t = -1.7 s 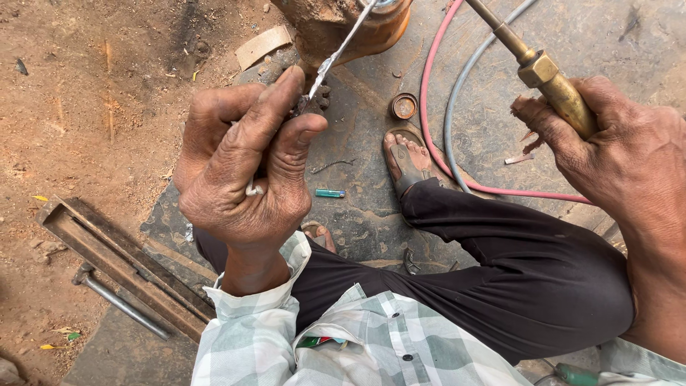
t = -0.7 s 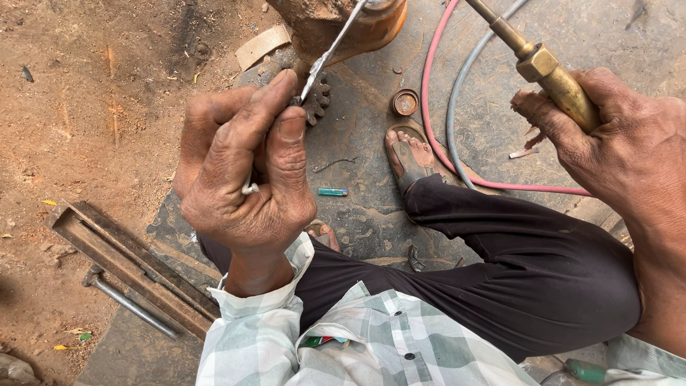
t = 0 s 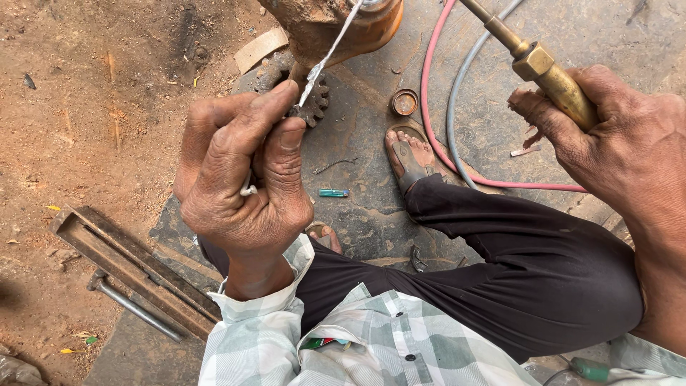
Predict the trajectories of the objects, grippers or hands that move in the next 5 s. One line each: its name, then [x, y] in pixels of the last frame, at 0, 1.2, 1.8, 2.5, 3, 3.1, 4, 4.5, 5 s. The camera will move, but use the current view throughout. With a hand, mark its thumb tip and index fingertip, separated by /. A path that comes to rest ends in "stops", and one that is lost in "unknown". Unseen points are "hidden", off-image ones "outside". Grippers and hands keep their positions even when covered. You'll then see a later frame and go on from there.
silver solder strip: [324, 61] [338, 68] [347, 70] [348, 67] [354, 68] [354, 70] [356, 67] [347, 65] [344, 59]
left hand: [305, 115]/[284, 98] [319, 128]/[300, 110] [347, 142]/[316, 117] [329, 132]/[311, 114] [339, 143]/[321, 120] [341, 142]/[320, 118] [359, 149]/[325, 118] [336, 137]/[309, 121] [330, 134]/[306, 116]

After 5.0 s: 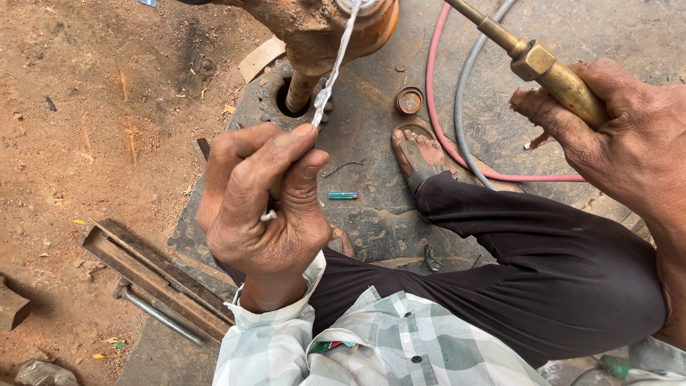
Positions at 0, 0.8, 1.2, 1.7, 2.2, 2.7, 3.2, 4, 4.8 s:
brass gas welding torch: [532, 62] [535, 59] [538, 59] [541, 56] [537, 59] [536, 58] [539, 57] [536, 58] [632, 91]
silver solder strip: [334, 70] [330, 65] [317, 53] [325, 51] [321, 52] [325, 52] [321, 52] [319, 46] [165, 159]
left hand: [325, 144]/[299, 129] [300, 123]/[285, 112] [278, 118]/[259, 109] [303, 125]/[273, 104] [299, 123]/[275, 105] [304, 122]/[276, 108] [289, 118]/[272, 115] [273, 112]/[259, 111] [106, 180]/[111, 171]
right hand: [525, 107]/[546, 98] [526, 102]/[552, 92] [528, 99]/[546, 90] [528, 103]/[553, 96] [529, 104]/[554, 91] [527, 105]/[553, 91] [529, 103]/[556, 92] [525, 107]/[556, 93] [577, 124]/[590, 111]

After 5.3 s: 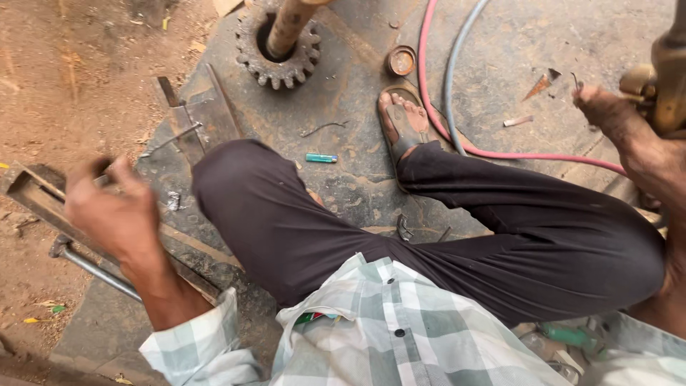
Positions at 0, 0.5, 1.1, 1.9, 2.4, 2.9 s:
brass gas welding torch: [667, 64] [670, 41] [628, 13] [590, 2] [629, 40] [588, 60]
thin brazing rod: hidden hidden [319, 105] [299, 92] [272, 13] [258, 24]
small round flux tin: [401, 60] [402, 56] [354, 59] stops
left hand: [113, 130]/[108, 129] [424, 52]/[423, 27] [384, 69]/[375, 46] [309, 64]/[320, 41] [219, 61]/[208, 52] [202, 59]/[193, 56]
right hand: [574, 75]/[566, 81] [597, 97]/[614, 84] [593, 54]/[611, 46] [576, 55]/[596, 17] [592, 74]/[604, 66] [564, 97]/[574, 73]

